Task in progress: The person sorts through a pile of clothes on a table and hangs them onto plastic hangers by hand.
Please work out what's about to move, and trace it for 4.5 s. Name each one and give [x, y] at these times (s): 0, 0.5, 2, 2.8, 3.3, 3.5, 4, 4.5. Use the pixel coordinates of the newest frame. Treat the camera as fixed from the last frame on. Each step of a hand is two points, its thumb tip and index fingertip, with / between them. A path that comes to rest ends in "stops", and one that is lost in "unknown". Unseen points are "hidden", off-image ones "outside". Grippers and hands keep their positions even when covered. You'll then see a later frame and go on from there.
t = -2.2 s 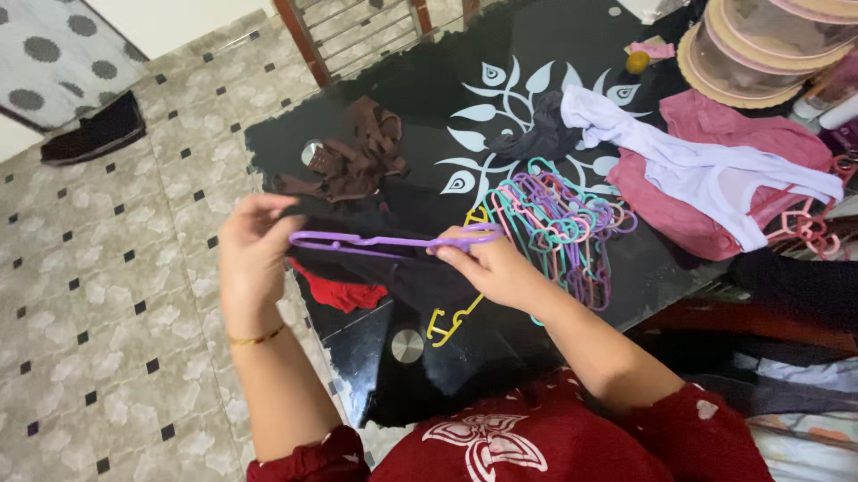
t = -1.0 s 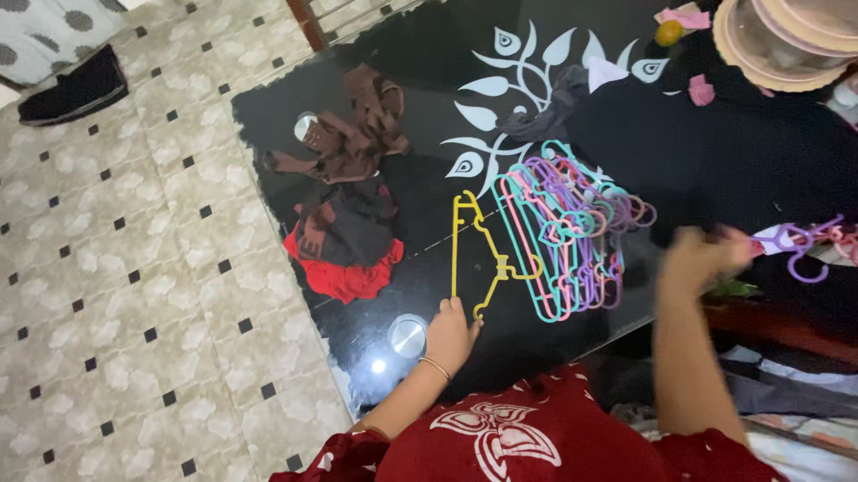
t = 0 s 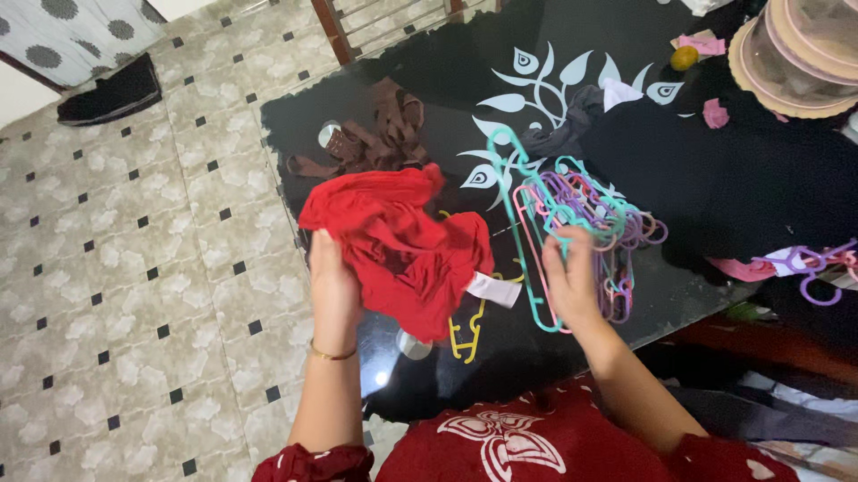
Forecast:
red underwear: [399, 248] [440, 249] [389, 249] [441, 223] [429, 240] [442, 244] [438, 247] [409, 166]
teal plastic hanger: [536, 221] [581, 193] [461, 191] [591, 106] [502, 65] [472, 145] [512, 225] [632, 254]
left hand: [329, 230]/[346, 207] [352, 245]/[372, 240] [467, 257]/[437, 230] [327, 257]/[317, 253] [328, 211]/[325, 210] [383, 251]/[372, 258] [380, 250]/[395, 242] [436, 131]/[433, 131]
right hand: [548, 255]/[547, 236] [531, 235]/[526, 236] [438, 233]/[445, 236] [561, 100]/[560, 108] [496, 100]/[518, 97] [502, 166]/[504, 156] [545, 247]/[563, 224] [627, 266]/[617, 248]

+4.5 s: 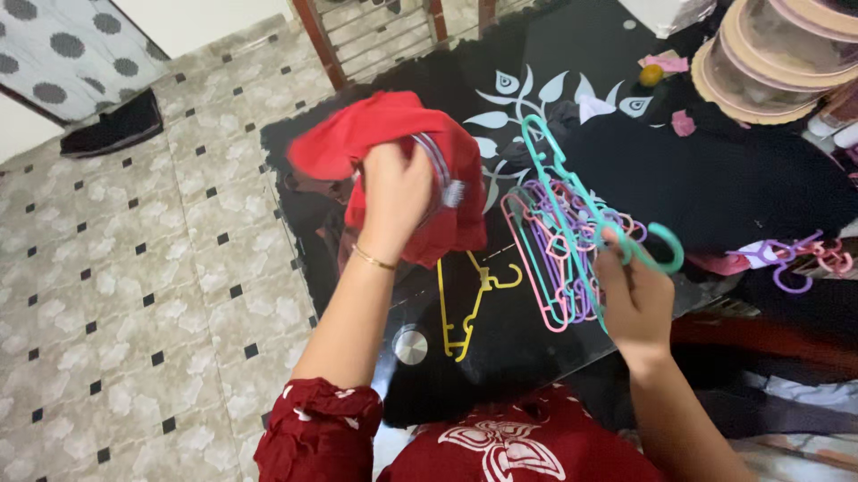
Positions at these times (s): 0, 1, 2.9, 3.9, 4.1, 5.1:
red underwear: [395, 167] [487, 171] [740, 168] stops
teal plastic hanger: [583, 214] [533, 205] [809, 224] [823, 239] stops
pink plastic hanger: [543, 257] [543, 257] [543, 257] [535, 232] [531, 214] [510, 91]
brown bra: [315, 187] [315, 187] [315, 187] [364, 166] [360, 162] [377, 192]
black underwear with reddish-brown waistband: [342, 248] [342, 248] [368, 243] [454, 321] stops
left hand: [420, 137]/[417, 139] [513, 331]/[508, 295] [349, 258]/[345, 251] [373, 216]/[355, 200] [366, 204]/[359, 195] [370, 132]/[347, 127]
right hand: [603, 257]/[594, 242] [516, 181]/[507, 165] [801, 251]/[842, 244] [566, 287]/[575, 288] [559, 286]/[566, 285] [491, 178]/[490, 154]

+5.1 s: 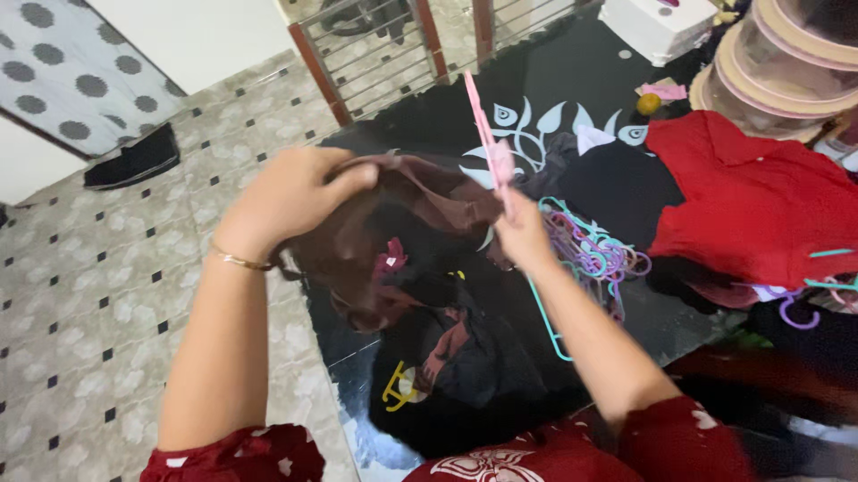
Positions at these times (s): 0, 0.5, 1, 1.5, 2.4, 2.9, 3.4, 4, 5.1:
pink plastic hanger: [493, 161] [468, 173] [493, 256] [490, 275] [486, 316] [475, 267] [431, 256] [836, 258] [789, 306]
brown bra: [375, 234] [442, 296] [370, 301] [377, 247] [397, 271] [410, 315] [416, 318] [781, 152] [750, 193]
black underwear with reddish-brown waistband: [449, 345] [449, 345] [449, 345] [449, 345] [449, 345] [449, 345] [449, 345] [434, 329] [424, 311]
left hand: [365, 182]/[344, 175] [412, 325]/[428, 317] [356, 226]/[389, 234] [343, 166]/[391, 180] [394, 183]/[424, 202] [426, 251]/[437, 271] [420, 257]/[414, 241] [389, 313]/[371, 299] [476, 359]/[471, 339]
right hand: [491, 213]/[489, 189] [488, 198]/[492, 206] [500, 254]/[496, 245] [518, 275]/[510, 263] [514, 302]/[495, 293] [518, 279]/[501, 263] [511, 258]/[494, 228] outside [450, 333]/[441, 285]

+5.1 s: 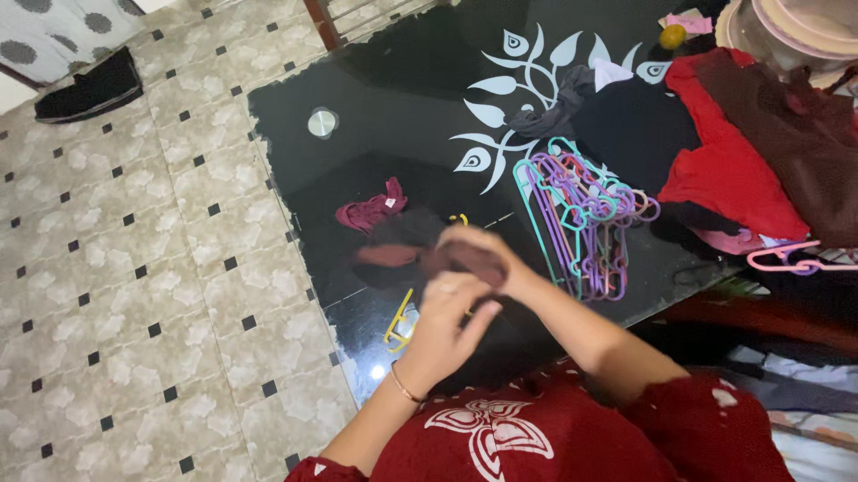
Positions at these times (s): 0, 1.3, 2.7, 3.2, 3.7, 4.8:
yellow plastic hanger: [402, 319] [402, 319] [402, 319] [402, 319] [460, 288] [454, 252]
black underwear with reddish-brown waistband: [426, 257] [445, 114] stops
maroon underwear: [371, 208] [375, 221] [441, 230] [463, 230] [403, 226] [412, 234]
left hand: [481, 304]/[477, 285] [392, 241]/[384, 239] [367, 237]/[358, 235] [378, 262]/[369, 275] [387, 275]/[370, 269] [393, 240]/[395, 220]
right hand: [453, 280]/[443, 231] [448, 280]/[439, 249] [534, 202]/[519, 197] [501, 139]/[493, 128] [493, 308]/[478, 300] [487, 253]/[475, 245]

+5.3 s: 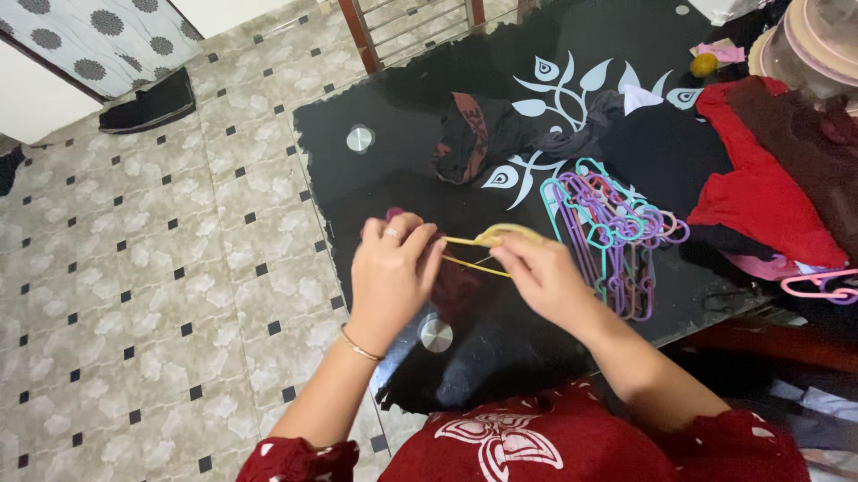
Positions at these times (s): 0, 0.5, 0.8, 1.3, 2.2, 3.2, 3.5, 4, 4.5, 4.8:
yellow plastic hanger: [476, 252] [513, 218] [539, 252] [376, 215] [463, 247] [648, 184] [838, 121] outside [820, 226] [820, 226]
maroon underwear: [445, 274] [442, 280] [452, 263] [416, 252] [460, 267] [664, 171] [765, 126] [855, 219] [731, 192] [731, 192]
left hand: [439, 243]/[433, 224] [426, 222]/[416, 222] [440, 241]/[432, 238] [302, 241]/[296, 243] [397, 260]/[393, 252] [550, 265]/[559, 231] [536, 274]/[536, 245] [434, 322]/[419, 295] [413, 342]/[406, 317] [394, 365]/[401, 333]
right hand: [499, 250]/[489, 239] [515, 279]/[513, 274] [450, 269]/[444, 262] [518, 236]/[521, 220] [501, 236]/[493, 224] [581, 192]/[578, 177] [778, 124]/[773, 110] outside [697, 270]/[733, 269] [457, 285]/[480, 274]

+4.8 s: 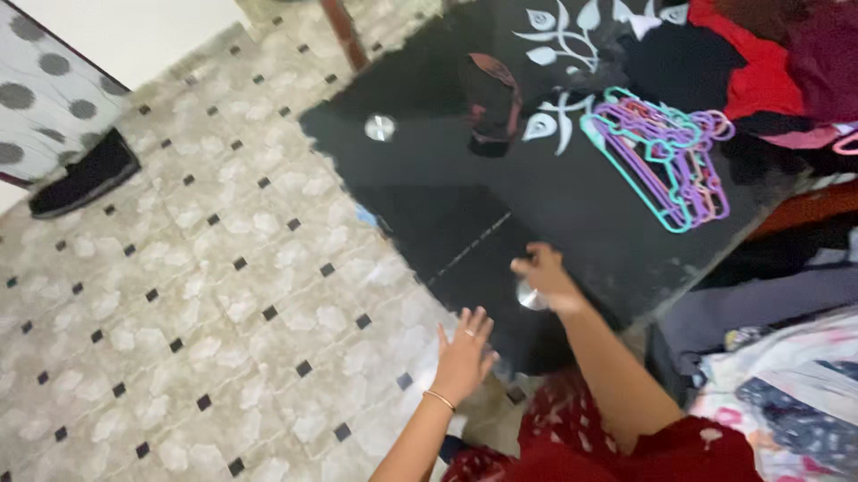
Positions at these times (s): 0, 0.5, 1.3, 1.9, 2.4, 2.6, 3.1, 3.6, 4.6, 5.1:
dark grey underwear: [597, 70] [597, 70] [477, 154] [462, 221] [453, 207] [459, 198] [478, 238] [479, 222] [599, 392] [623, 278]
teal plastic hanger with heart: [641, 167] [641, 167] [641, 167] [583, 216] [527, 203] [552, 182] [588, 283] [537, 323] [759, 435] outside
left hand: [495, 359]/[488, 324] [445, 349]/[454, 323] [458, 196]/[453, 172] [429, 189]/[437, 196] [417, 184]/[427, 187] [399, 176]/[405, 162] [429, 173]/[442, 167] [484, 202]/[511, 162] [689, 381]/[680, 347] [800, 249]/[773, 225]
right hand: [520, 261]/[535, 245] [521, 213]/[531, 198] [481, 180]/[490, 164] [607, 238]/[616, 238] [498, 244]/[523, 242] [540, 241]/[557, 238] [540, 315]/[552, 331] [549, 385]/[548, 382] [733, 432]/[734, 417] [590, 311]/[600, 284]

